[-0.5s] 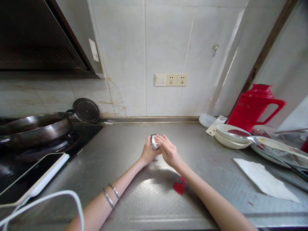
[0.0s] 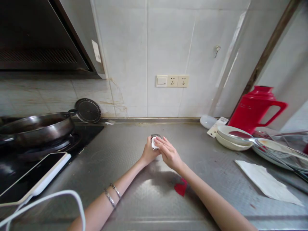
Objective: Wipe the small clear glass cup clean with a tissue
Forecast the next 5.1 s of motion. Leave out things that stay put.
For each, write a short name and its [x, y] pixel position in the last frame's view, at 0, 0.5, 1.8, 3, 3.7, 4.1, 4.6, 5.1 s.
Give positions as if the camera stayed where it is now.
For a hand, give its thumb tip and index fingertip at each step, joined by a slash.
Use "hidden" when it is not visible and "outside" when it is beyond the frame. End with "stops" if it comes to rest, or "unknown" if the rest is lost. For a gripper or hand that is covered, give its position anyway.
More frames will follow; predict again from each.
small folded white tissue: [154, 143] [151, 147] [154, 144] [159, 137] [162, 135] [161, 136] [160, 138] [157, 140]
left hand: [163, 150]/[156, 139] [164, 151]/[157, 139] [165, 149]/[161, 143] [165, 152]/[160, 141] [166, 149]/[162, 144] [167, 155]/[158, 135] [165, 154]/[158, 138] [164, 153]/[158, 137]
right hand: [162, 148]/[153, 144] [159, 151]/[150, 149] [161, 149]/[153, 145] [164, 142]/[159, 138] [160, 142]/[159, 136] [161, 139]/[159, 139] [162, 141]/[159, 139] [163, 144]/[155, 140]

